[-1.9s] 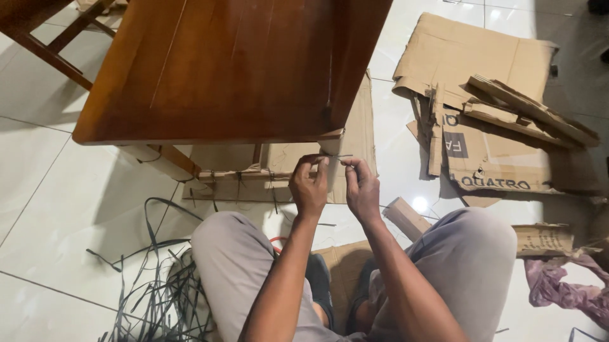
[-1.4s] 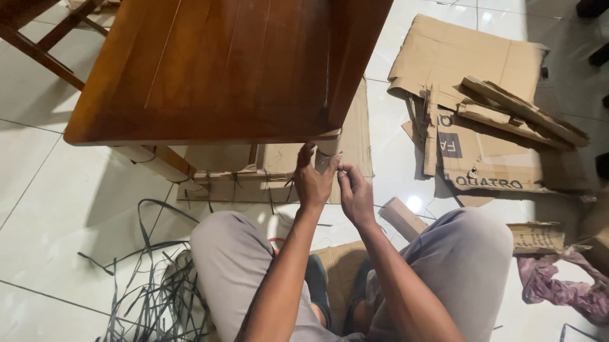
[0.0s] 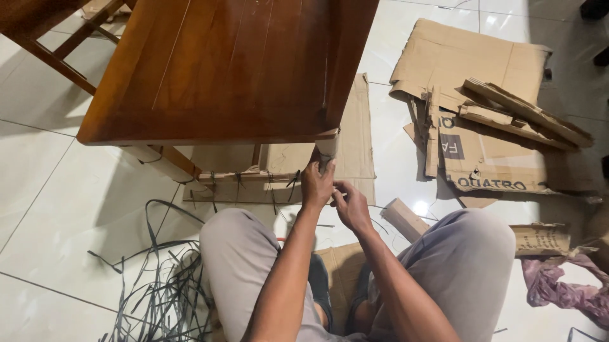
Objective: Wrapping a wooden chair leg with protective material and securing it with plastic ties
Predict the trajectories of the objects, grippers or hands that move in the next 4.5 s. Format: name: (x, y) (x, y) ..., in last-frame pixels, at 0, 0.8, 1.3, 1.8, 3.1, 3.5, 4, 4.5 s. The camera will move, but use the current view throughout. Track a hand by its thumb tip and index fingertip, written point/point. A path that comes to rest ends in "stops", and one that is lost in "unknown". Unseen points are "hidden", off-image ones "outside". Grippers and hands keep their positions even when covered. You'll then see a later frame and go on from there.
short black plastic tie: hidden hidden hidden hidden (303, 238) (298, 240) (326, 225) (350, 202)
left hand: (331, 164)/(330, 162) (331, 182)/(311, 163) (326, 191)/(321, 186) (321, 193)/(318, 189) (268, 228)/(267, 224) (297, 225)/(297, 224) (323, 228)/(327, 229) (315, 192)/(316, 190)
right hand: (334, 193)/(331, 185) (335, 196)/(333, 187) (335, 203)/(335, 196) (333, 207)/(334, 201) (305, 248)/(303, 243) (304, 246)/(296, 241) (321, 220)/(323, 220) (363, 184)/(362, 189)

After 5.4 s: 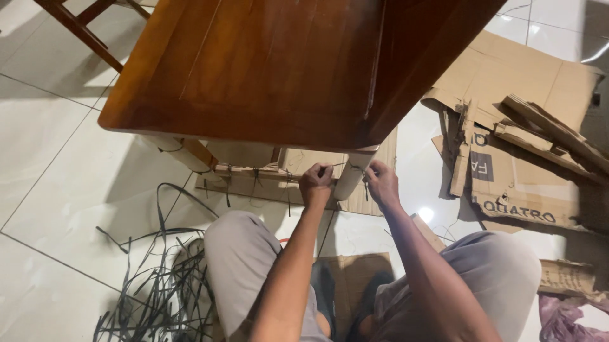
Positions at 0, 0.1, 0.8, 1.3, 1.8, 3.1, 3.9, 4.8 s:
short black plastic tie: (341, 164) (339, 167) (351, 195) (350, 195) (349, 195) (350, 199) (343, 196) (342, 195)
left hand: (332, 167)/(331, 169) (330, 174)/(330, 175) (344, 194)/(348, 200) (347, 195)/(347, 195) (345, 197)/(344, 196) (348, 201)/(347, 201) (345, 202)/(346, 200) (347, 206)/(348, 204)
right hand: (365, 167)/(362, 171) (366, 172)/(364, 173) (360, 191)/(359, 189) (358, 197)/(356, 193) (356, 200)/(353, 196) (353, 208)/(354, 206) (343, 201)/(345, 196) (341, 197)/(342, 193)

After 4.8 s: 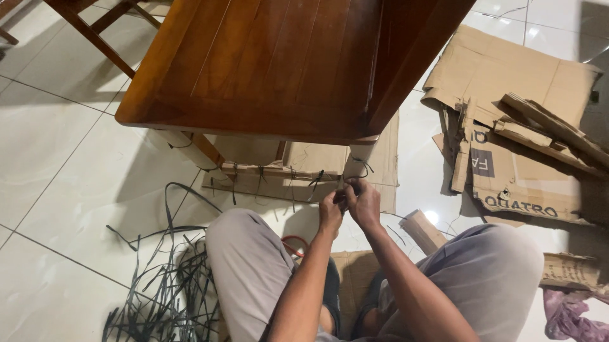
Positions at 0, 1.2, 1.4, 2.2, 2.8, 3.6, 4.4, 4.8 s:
left hand: (349, 197)/(350, 195) (344, 192)/(346, 191) (345, 190)/(345, 190) stops
right hand: (344, 187)/(345, 183) (351, 192)/(349, 188) (352, 192)/(349, 188) (353, 190)/(354, 191) (354, 191)/(353, 187) (358, 190)/(359, 188) (359, 184)/(360, 177) (360, 180)/(361, 177)

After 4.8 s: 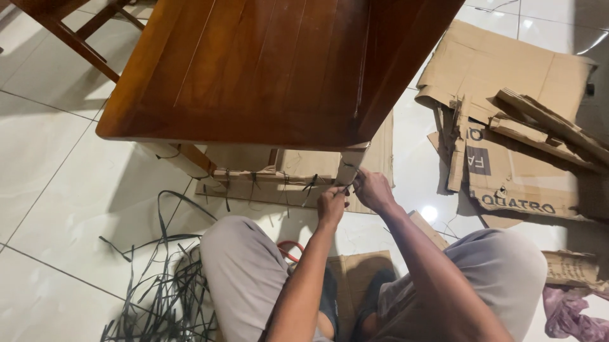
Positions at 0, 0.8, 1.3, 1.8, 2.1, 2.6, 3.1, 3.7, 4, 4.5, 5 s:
right hand: (355, 185)/(356, 181) (351, 192)/(347, 192) (351, 180)/(351, 185) (352, 182)/(349, 187) (351, 190)/(348, 193) (354, 188)/(350, 190) (357, 191)/(349, 187) (357, 190)/(349, 186) (350, 187)/(349, 183) (349, 185)/(350, 191) (348, 186)/(349, 190)

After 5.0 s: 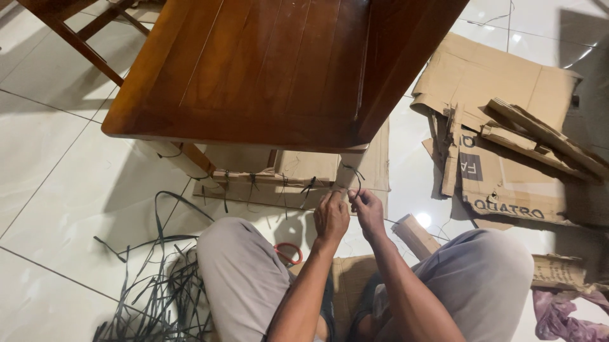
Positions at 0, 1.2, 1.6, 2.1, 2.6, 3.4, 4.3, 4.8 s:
left hand: (339, 202)/(344, 193) (341, 196)/(345, 196) (339, 190)/(341, 195) stops

